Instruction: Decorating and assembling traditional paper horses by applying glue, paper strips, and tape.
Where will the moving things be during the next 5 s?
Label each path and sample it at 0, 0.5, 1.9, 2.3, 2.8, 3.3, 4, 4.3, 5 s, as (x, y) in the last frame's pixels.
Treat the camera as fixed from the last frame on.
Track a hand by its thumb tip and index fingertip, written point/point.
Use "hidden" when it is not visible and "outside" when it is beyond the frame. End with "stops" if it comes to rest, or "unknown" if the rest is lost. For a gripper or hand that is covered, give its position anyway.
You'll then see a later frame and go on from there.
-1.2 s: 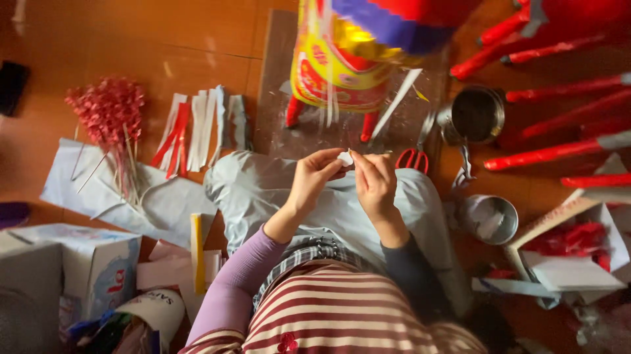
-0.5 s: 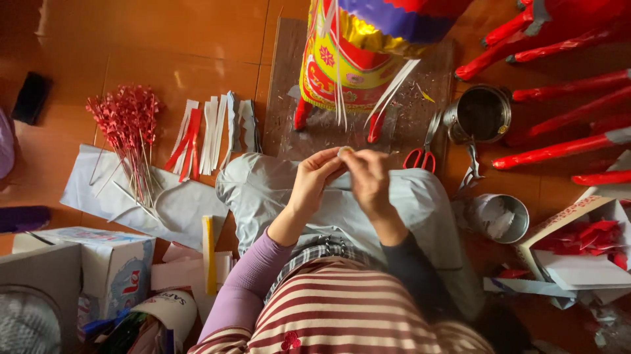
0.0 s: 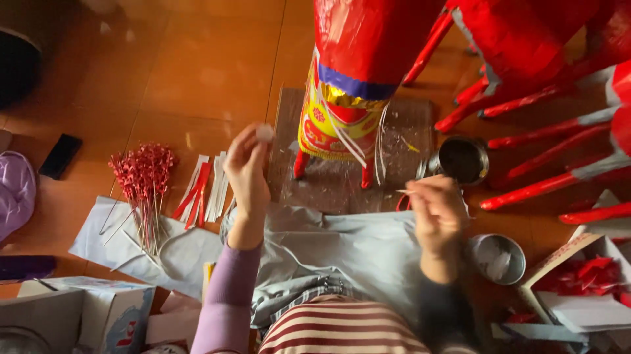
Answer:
small round gold flower sticker with white back: (264, 133) (311, 45) hidden hidden hidden hidden hidden hidden hidden
small round gold flower sticker with white back: (405, 191) (402, 92) hidden hidden hidden hidden hidden hidden hidden
white piece of paper: hidden hidden hidden hidden (493, 266) (489, 258) (490, 260) (490, 262) (365, 230)
left hand: (264, 142)/(260, 127) (306, 83)/(301, 49) (269, 100)/(277, 82) (326, 227)/(330, 233) (334, 219)/(337, 223) (333, 217)/(337, 219) (327, 217)/(331, 219) (329, 216)/(332, 219) (356, 230)/(365, 216)
right hand: (414, 187)/(412, 182) (415, 92)/(418, 83) (408, 148)/(416, 139) (445, 238)/(449, 242) (493, 273)/(494, 274) (497, 270)/(497, 272) (501, 266)/(502, 265) (494, 265)/(497, 266) (365, 229)/(358, 227)

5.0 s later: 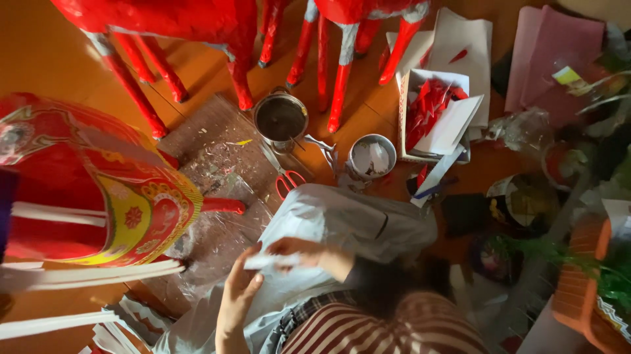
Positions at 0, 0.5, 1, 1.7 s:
white piece of paper: (271, 261) (245, 289) (249, 288) (211, 303)
left hand: (261, 274)/(258, 253) (231, 285)/(230, 281) (245, 274)/(242, 276) (223, 295)/(210, 294)
right hand: (271, 260)/(267, 263) (244, 281)/(244, 286) (236, 277)/(233, 272) (207, 297)/(193, 294)

